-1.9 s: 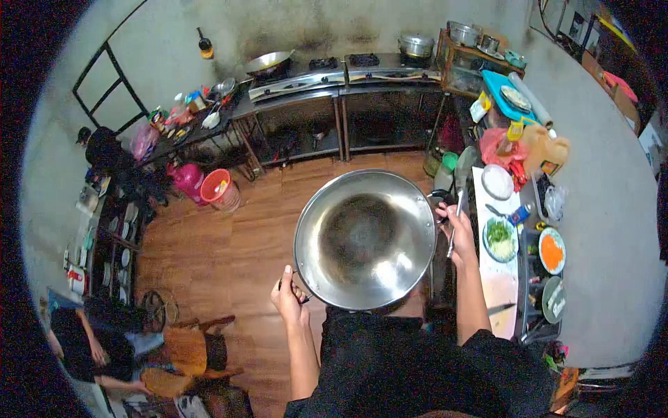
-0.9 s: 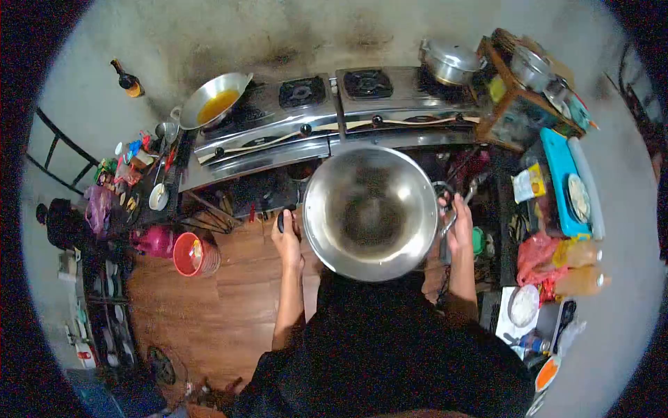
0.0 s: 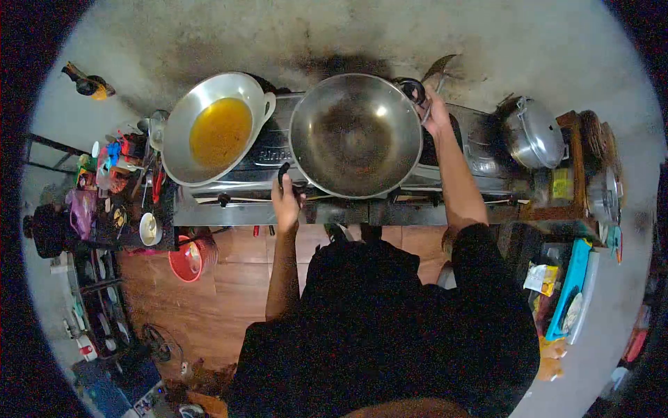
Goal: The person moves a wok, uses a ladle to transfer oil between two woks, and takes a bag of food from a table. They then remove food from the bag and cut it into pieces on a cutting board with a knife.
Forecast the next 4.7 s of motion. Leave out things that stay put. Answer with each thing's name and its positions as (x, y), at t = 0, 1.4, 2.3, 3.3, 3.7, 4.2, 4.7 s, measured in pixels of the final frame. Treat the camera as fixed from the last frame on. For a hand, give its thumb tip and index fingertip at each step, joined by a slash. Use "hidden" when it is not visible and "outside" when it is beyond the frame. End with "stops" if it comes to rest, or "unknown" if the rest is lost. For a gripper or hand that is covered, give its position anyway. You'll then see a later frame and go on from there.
steel wok with black handles: (356, 136) (363, 119) stops
metal spatula: (436, 89) (454, 201) (451, 373) outside outside outside outside
left hand: (285, 175)/(291, 178) (383, 194)/(384, 201) (445, 380)/(441, 379) outside (454, 417)/(452, 415) outside/(440, 417) outside
right hand: (428, 86)/(428, 95) (442, 223)/(437, 224) (411, 388)/(407, 387) outside outside outside outside

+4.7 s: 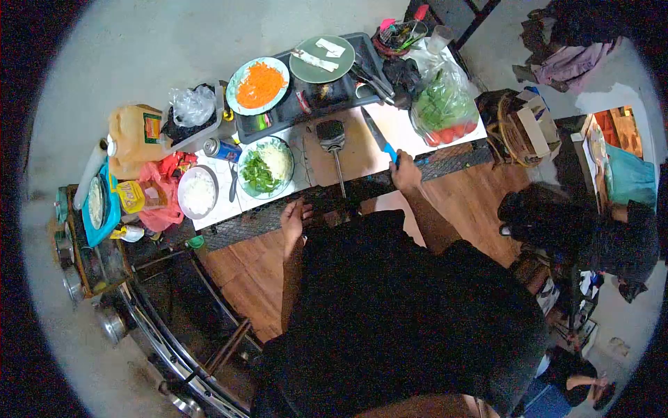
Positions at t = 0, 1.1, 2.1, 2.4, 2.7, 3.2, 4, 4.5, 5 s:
clear bag of vegetables: (444, 104) (444, 104) (442, 108) (447, 106) (466, 116) (469, 130) (458, 98) (470, 96) (470, 96)
black plastic bag: (402, 79) (402, 79) (402, 79) (402, 79) (402, 79) (402, 79) (403, 79) (419, 96) (411, 111)
left hand: (298, 201)/(304, 199) (260, 236)/(258, 230) (367, 183)/(369, 180) (436, 128)/(424, 113) (455, 111)/(444, 103) (456, 121)/(455, 126) (409, 77)/(399, 70) (444, 99)/(439, 100) (419, 123)/(416, 129)
right hand: (393, 163)/(400, 152) (264, 222)/(257, 217) (456, 67)/(461, 67) (471, 103)/(472, 106) (500, 111)/(498, 112) (493, 129)/(493, 126) (485, 104)/(485, 96) (439, 102)/(435, 98) (435, 110)/(432, 106)

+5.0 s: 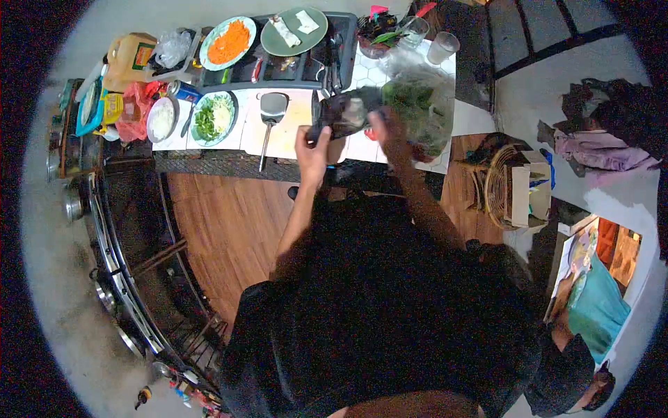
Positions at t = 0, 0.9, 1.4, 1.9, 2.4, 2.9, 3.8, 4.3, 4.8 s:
black plastic bag: (347, 111) (353, 117) (350, 114) (354, 113) (340, 114) (362, 103) (364, 87) (386, 58) (377, 70)
empty clear plastic bag: (407, 69) (407, 69) (417, 59) (403, 56) (354, 108) (358, 104) hidden hidden hidden
left hand: (326, 128)/(323, 133) (327, 141)/(319, 132) (324, 132)/(316, 123) (325, 129)/(316, 117) (313, 135)/(304, 122) (337, 128)/(334, 117) (346, 81)/(340, 73) (380, 67)/(369, 64) (344, 129)/(344, 120)
right hand: (364, 119)/(368, 114) (377, 68)/(399, 56) (438, 66)/(440, 61) (444, 57)/(435, 56) (370, 105)/(370, 95) (339, 128)/(332, 113) (369, 77)/(373, 75) (392, 48)/(384, 38) (374, 125)/(375, 121)

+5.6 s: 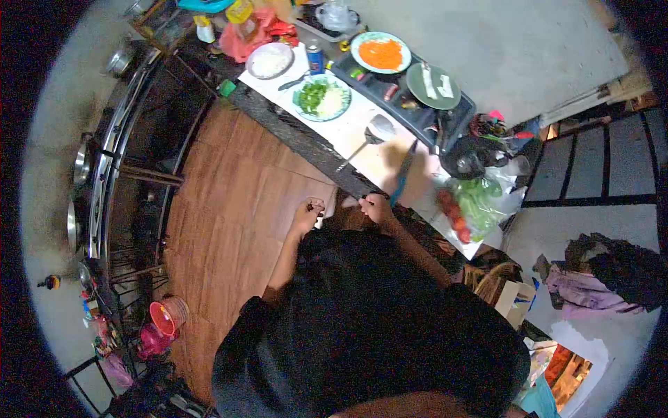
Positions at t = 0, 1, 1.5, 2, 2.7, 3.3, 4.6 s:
left hand: (319, 206)/(322, 204) (201, 195)/(206, 195) (168, 182)/(172, 182) (120, 201)/(123, 200) (77, 197)/(81, 196) (77, 199)/(78, 200) (100, 217)/(103, 215)
right hand: (359, 200)/(366, 208) (252, 131)/(254, 131) (199, 122)/(201, 126) (152, 144)/(155, 146) (88, 129)/(90, 129) (86, 134)/(88, 131) (80, 138)/(81, 138)

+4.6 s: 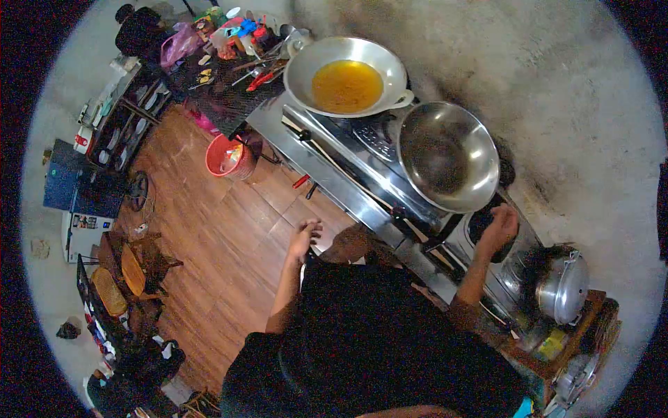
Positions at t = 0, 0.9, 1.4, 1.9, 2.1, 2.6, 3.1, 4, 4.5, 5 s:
steel ladle with black handle: (248, 75) (248, 75) (248, 75) (249, 78) (251, 82) (237, 78) (219, 64) (267, 51) (334, 82) (347, 98)
left hand: (315, 222)/(320, 221) (217, 186)/(222, 182) (206, 135)/(209, 136) (234, 86)/(234, 78) (237, 92)/(237, 85) (227, 94)/(227, 91) (209, 73)/(217, 74) (241, 66)/(249, 70) (270, 102)/(285, 103) (247, 97)/(257, 101)
right hand: (502, 207)/(501, 206) (255, 190)/(259, 184) (239, 154)/(244, 148) (231, 126)/(240, 125) (228, 132)/(237, 132) (218, 122)/(229, 123) (205, 95)/(221, 77) (232, 97)/(236, 94) (318, 104)/(329, 103) (341, 109)/(352, 106)

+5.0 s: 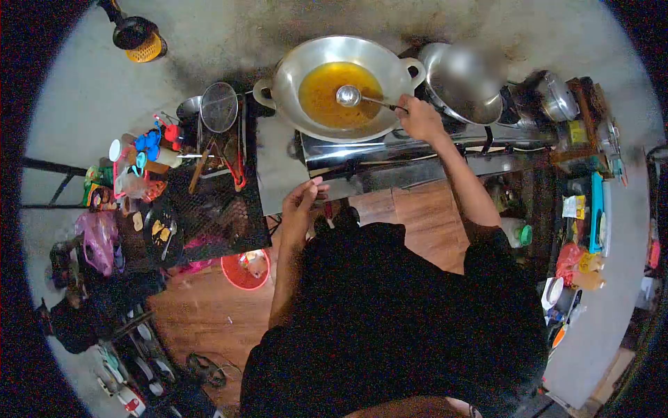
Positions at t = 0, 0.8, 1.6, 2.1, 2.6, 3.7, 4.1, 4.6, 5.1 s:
steel ladle with black handle: (376, 102) (389, 95) (406, 97) (404, 96) (371, 93) (209, 149) (209, 155) (216, 149) (220, 141)
left hand: (315, 185)/(321, 179) (313, 179)/(321, 176) (338, 171)/(343, 167) (336, 172)/(341, 168) (311, 192)/(317, 185) (237, 246)/(242, 239) (236, 253)/(242, 245) (238, 255)/(243, 247) (250, 236)/(256, 229)
right hand: (403, 115)/(403, 105) (417, 104)/(418, 102) (438, 106)/(436, 108) (439, 101)/(436, 101) (414, 89)/(411, 91) (231, 147)/(229, 138) (246, 169)/(236, 153) (247, 166)/(241, 151) (259, 142)/(256, 138)

